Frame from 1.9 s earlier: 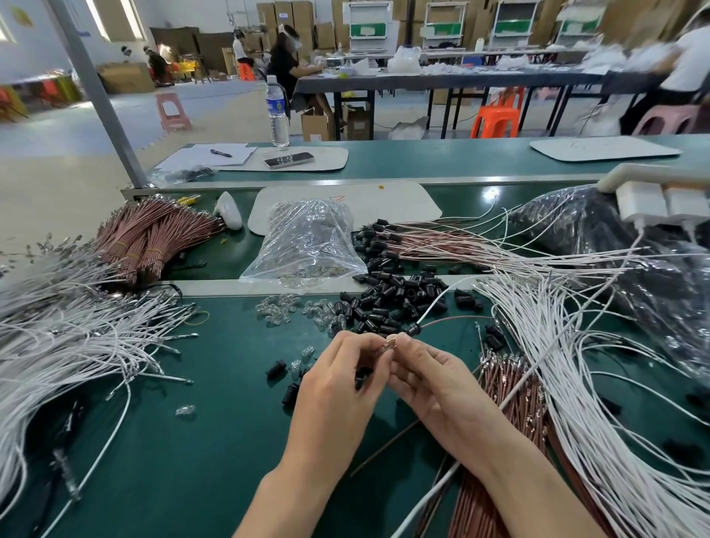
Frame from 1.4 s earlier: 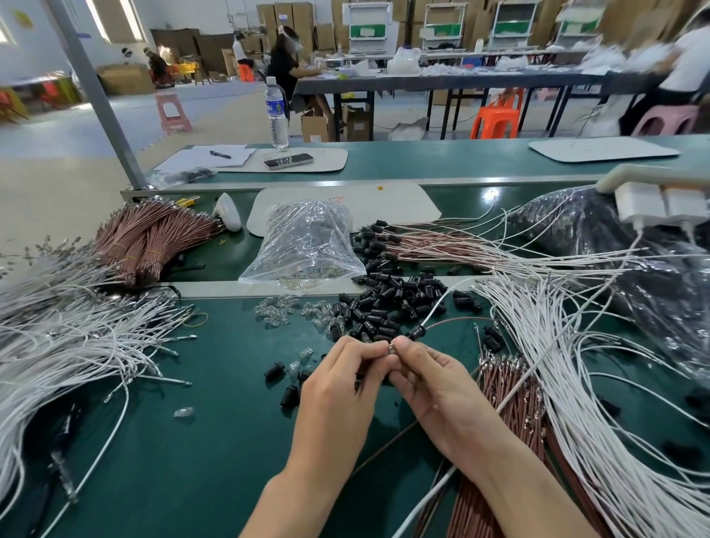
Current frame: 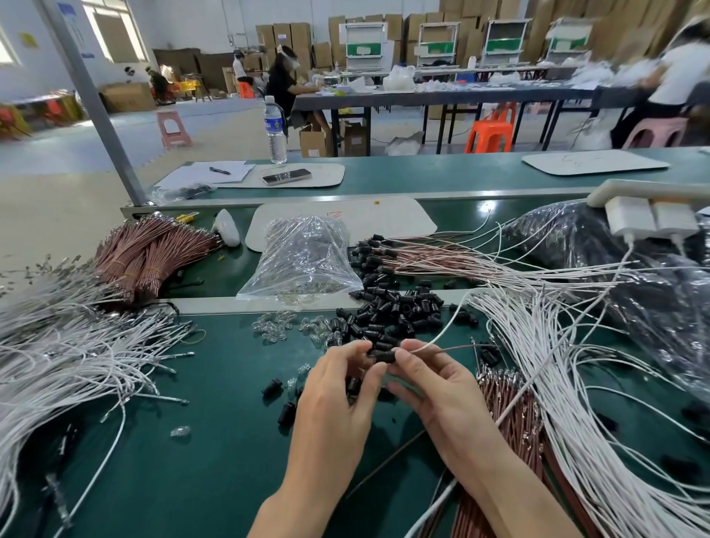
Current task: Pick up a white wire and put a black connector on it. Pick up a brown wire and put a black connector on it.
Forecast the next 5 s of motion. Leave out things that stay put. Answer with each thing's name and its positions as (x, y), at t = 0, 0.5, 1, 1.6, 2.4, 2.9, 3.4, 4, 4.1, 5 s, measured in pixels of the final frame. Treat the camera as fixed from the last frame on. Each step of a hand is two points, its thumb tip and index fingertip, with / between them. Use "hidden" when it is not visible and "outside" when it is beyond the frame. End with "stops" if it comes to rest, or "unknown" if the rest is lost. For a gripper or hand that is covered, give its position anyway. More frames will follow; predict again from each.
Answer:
black connector with white and brown wires: (435, 341) (431, 354) (429, 356) (429, 362) (430, 365) (352, 331) (432, 185) hidden hidden hidden
left hand: (382, 367)/(375, 347) (370, 362)/(358, 372) (367, 360)/(355, 372) (360, 358)/(348, 394) (359, 367)/(357, 398) (246, 323)/(267, 338) (333, 201)/(345, 205) (442, 377)/(412, 389) (462, 396)/(433, 396) (303, 321)/(306, 316)
right hand: (399, 355)/(397, 346) (384, 363)/(379, 359) (384, 363)/(379, 360) (390, 362)/(381, 366) (379, 367)/(387, 374) (419, 340)/(409, 330) (523, 158)/(500, 165) (490, 283)/(474, 277) (489, 282)/(473, 275) (488, 347)/(492, 341)

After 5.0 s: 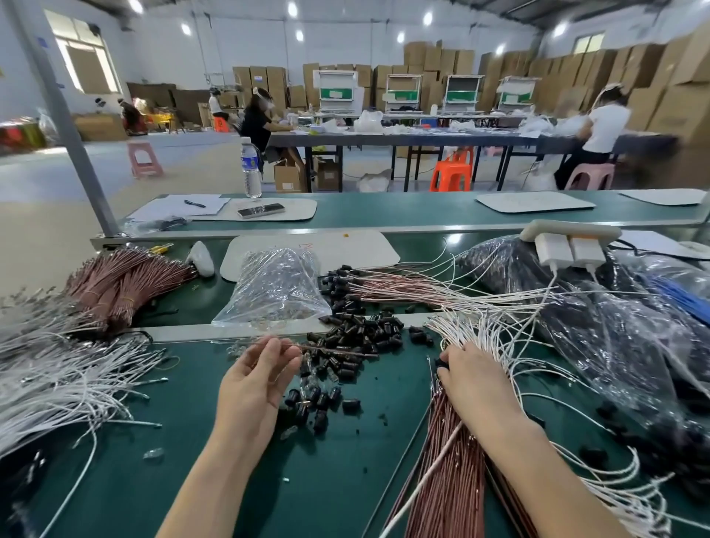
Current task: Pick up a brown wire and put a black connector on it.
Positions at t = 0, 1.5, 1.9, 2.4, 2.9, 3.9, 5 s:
brown wire: (308, 348) (311, 354) (303, 350) (306, 350) (323, 359) (324, 350) (381, 349)
black connector: hidden (392, 346) (385, 348) (389, 345) (398, 343) (388, 346) (359, 362)
left hand: (275, 342)/(279, 338) (289, 357)/(291, 350) (282, 354)/(282, 348) (288, 355)/(288, 347) (303, 358)/(304, 352) (283, 345)/(298, 352) (350, 377)/(353, 370)
right hand: (440, 362)/(444, 357) (397, 351)/(391, 341) (391, 354)/(380, 342) (396, 354)/(387, 340) (402, 351)/(395, 337) (390, 356)/(381, 335) (364, 369)/(353, 348)

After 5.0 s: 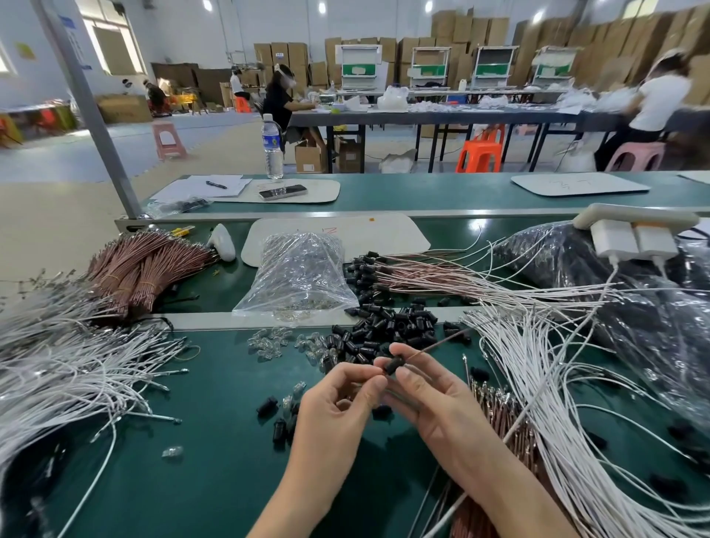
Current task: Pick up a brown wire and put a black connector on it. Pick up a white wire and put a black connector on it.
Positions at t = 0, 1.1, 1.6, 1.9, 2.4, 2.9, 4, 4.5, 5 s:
brown wire: (419, 352) (585, 315) (641, 331) (649, 334) (637, 330) (547, 318) (516, 331) (491, 331) (477, 342)
black connector: (393, 365) (528, 330) (577, 332) (582, 335) (577, 332) (496, 336) (473, 341) (447, 348) (440, 352)
white wire: hidden hidden hidden hidden (476, 283) (331, 366) (323, 382) (316, 387) (309, 393)
left hand: (383, 382)/(387, 375) (430, 434)/(435, 431) (505, 365)/(490, 385) (513, 359)/(500, 371) (486, 302)/(488, 327) (258, 335)/(251, 343) (396, 370)/(394, 374) (398, 377)/(396, 377) (402, 377)/(399, 379)
right hand: (399, 374)/(387, 348) (523, 332)/(527, 308) (570, 334)/(580, 313) (573, 337)/(579, 314) (569, 335)/(573, 311) (494, 341)/(486, 318) (476, 347)/(470, 326) (452, 351)/(441, 331) (445, 357)/(434, 340)

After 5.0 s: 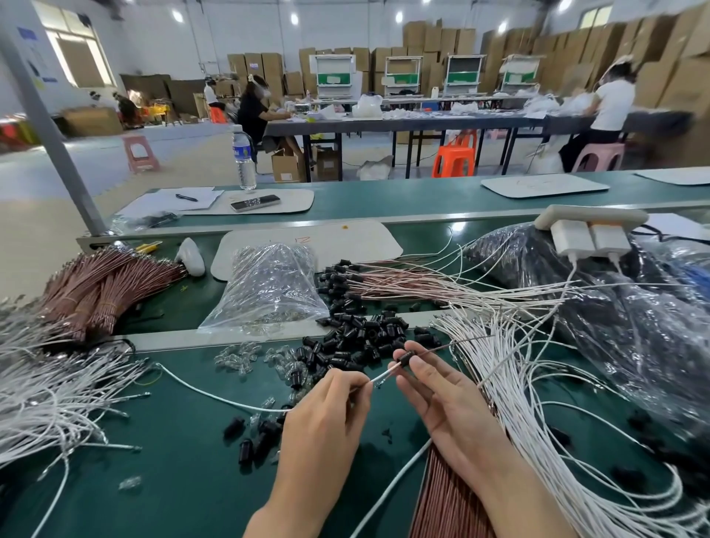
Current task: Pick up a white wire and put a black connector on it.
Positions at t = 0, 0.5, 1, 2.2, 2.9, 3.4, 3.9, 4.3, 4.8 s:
brown wire: (442, 347) (439, 349) (445, 346) (463, 336) (448, 337) (450, 339) (436, 341) stops
black connector: (406, 359) (404, 362) (401, 364) (427, 347) (406, 355) (407, 356) (395, 361) stops
white wire: (273, 410) (269, 410) (273, 408) (373, 367) (446, 333) (461, 318) (455, 313) stops
left hand: (368, 387)/(366, 389) (368, 388)/(364, 392) (361, 380)/(364, 368) (347, 382)/(349, 380) (355, 383)/(355, 377) (359, 387)/(361, 379) (361, 386)/(368, 381) (369, 390)/(373, 387) (362, 391)/(369, 397)
right hand: (411, 364)/(400, 347) (409, 366)/(396, 351) (407, 366)/(396, 349) (432, 354)/(423, 335) (411, 360)/(403, 339) (413, 359)/(404, 339) (397, 362)/(389, 343) (393, 364)/(386, 343) (383, 371)/(385, 340)

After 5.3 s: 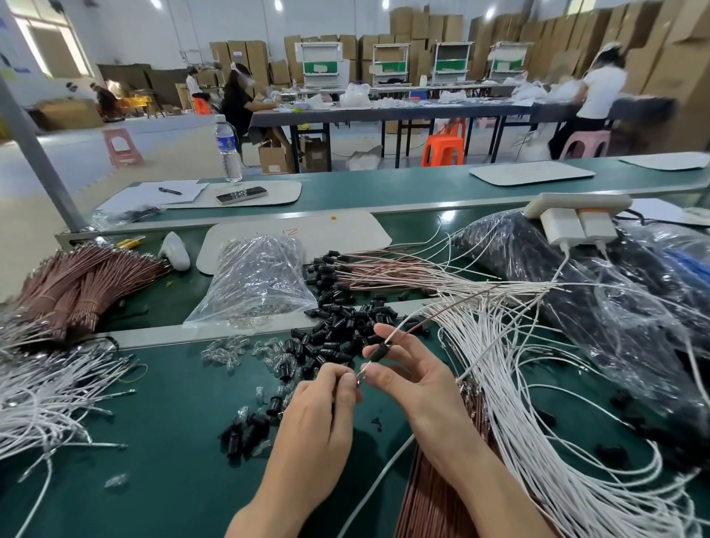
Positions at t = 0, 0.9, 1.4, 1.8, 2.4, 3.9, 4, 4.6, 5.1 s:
brown wire: (417, 326) (416, 325) (413, 330) (417, 329) (433, 326) (436, 329) (437, 329) (433, 336) (434, 343)
black connector: (379, 353) (379, 354) (377, 360) (386, 352) (398, 345) (399, 344) (400, 344) (394, 348) (395, 349)
left hand: (351, 380)/(359, 392) (362, 388)/(362, 397) (356, 384)/(359, 400) (355, 376)/(358, 380) (284, 355)/(289, 342) (365, 370)/(373, 349) (365, 370)/(374, 348) (359, 373)/(368, 347) (368, 377)/(369, 345)
right hand: (362, 368)/(371, 326) (363, 372)/(366, 332) (357, 374)/(361, 340) (367, 369)/(369, 334) (382, 365)/(383, 330) (383, 356)/(383, 330) (382, 356)/(384, 330) (377, 360)/(379, 336) (376, 360)/(378, 335)

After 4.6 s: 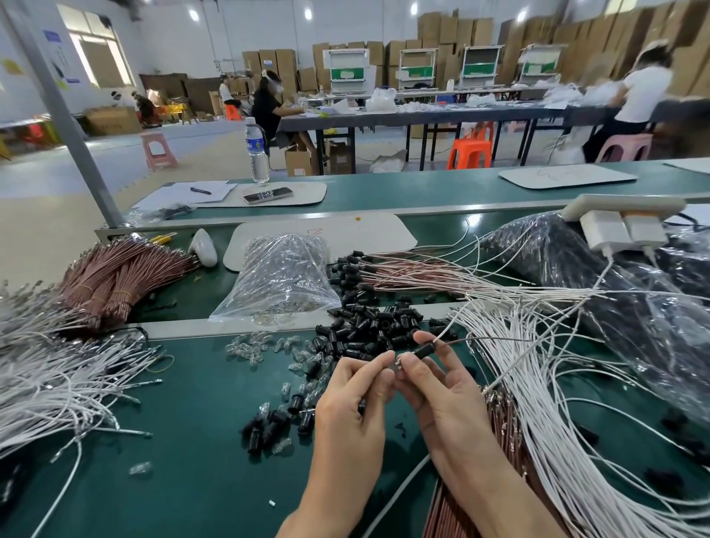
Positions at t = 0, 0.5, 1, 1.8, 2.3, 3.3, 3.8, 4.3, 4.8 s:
brown wire: (466, 339) (467, 347) (458, 350) (458, 348) (453, 354) (453, 355) (455, 357) stops
black connector: (424, 351) (424, 351) (416, 355) (414, 355) (395, 363) (393, 369) (387, 376) (383, 371) (377, 380)
white wire: (461, 307) (462, 307) (459, 314) (457, 316) (456, 321) (451, 321) (450, 326) (451, 323) (461, 336)
small clear plastic insert: (395, 363) (394, 363) (390, 368) (382, 379) (376, 374) (379, 379) (379, 383) hidden hidden
left hand: (386, 374)/(396, 348) (395, 379)/(397, 346) (392, 379)/(395, 362) (391, 380)/(386, 377) (384, 379)/(379, 378) (388, 382)/(382, 379) (387, 388)/(381, 385) (381, 381)/(380, 372) (393, 384)/(388, 370)
right hand: (405, 362)/(407, 337) (405, 361)/(406, 336) (397, 364)/(396, 340) (398, 360)/(395, 340) (404, 355)/(379, 352) (404, 357)/(381, 355) (394, 372)/(379, 363) (392, 367)/(376, 363) (397, 365)/(389, 367)

